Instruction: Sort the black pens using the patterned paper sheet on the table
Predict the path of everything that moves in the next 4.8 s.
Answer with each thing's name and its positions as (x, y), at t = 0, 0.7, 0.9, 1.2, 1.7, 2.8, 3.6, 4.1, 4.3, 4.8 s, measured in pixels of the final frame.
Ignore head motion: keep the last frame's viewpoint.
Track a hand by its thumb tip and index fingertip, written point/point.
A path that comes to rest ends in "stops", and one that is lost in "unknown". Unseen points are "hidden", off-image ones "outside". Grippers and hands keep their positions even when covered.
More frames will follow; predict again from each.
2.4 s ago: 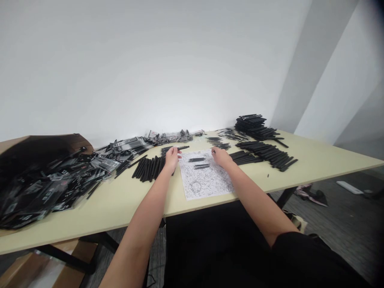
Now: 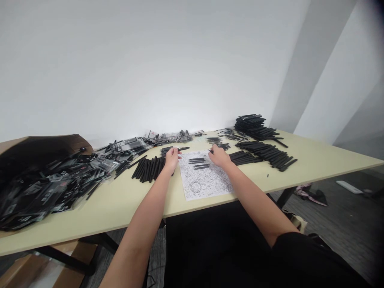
black pen barrel: (181, 149) (183, 150) (185, 151) (187, 151) (191, 156) (190, 154) (194, 156) stops
thin pen refill: (210, 150) (201, 151) (201, 151) (200, 153) (201, 156) hidden hidden hidden hidden hidden
left hand: (176, 148)/(179, 151) (178, 148)/(181, 151) (179, 149)/(181, 152) (182, 150)/(184, 153) (189, 156)/(188, 158) (189, 156)/(190, 155) (191, 158)/(193, 157) (192, 159)/(194, 160) (193, 159)/(194, 161) (191, 159)/(192, 158)
right hand: (210, 153)/(211, 151) (201, 153)/(200, 152) (201, 153)/(199, 153) (201, 154)/(199, 154) (203, 157)/(200, 156) (211, 148)/(209, 146) (204, 155)/(203, 154) (198, 158)/(198, 157) stops

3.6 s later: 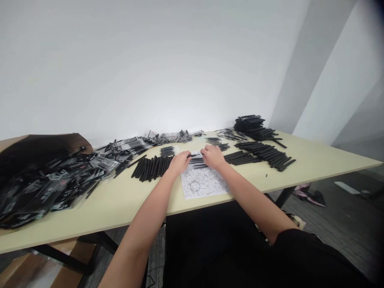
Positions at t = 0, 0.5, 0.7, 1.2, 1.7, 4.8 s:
left hand: (191, 158)/(192, 157) (192, 158)/(194, 160) (192, 158)/(194, 160) (191, 158)/(192, 158) (190, 156)/(190, 157) (121, 104)/(124, 61)
right hand: (204, 154)/(202, 154) (198, 158)/(198, 156) (198, 158)/(198, 156) (196, 158)/(196, 155) stops

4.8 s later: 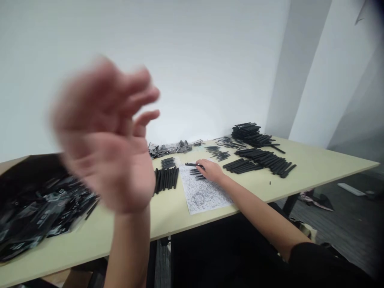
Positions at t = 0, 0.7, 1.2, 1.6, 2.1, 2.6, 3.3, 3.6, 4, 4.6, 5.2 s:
left hand: (137, 134)/(142, 100) (194, 170)/(193, 167) (191, 170)/(192, 169) (191, 169)/(193, 173) (191, 169)/(193, 169) (191, 171)/(193, 167) (189, 169)/(191, 166) (185, 166)/(186, 164) stops
right hand: (198, 167)/(196, 165) (196, 169)/(194, 168) (196, 170)/(194, 169) (195, 170)/(194, 170) (195, 170)/(193, 167) (196, 171)/(193, 167) (197, 168)/(194, 164) (201, 162)/(197, 161) (204, 159)/(198, 158) stops

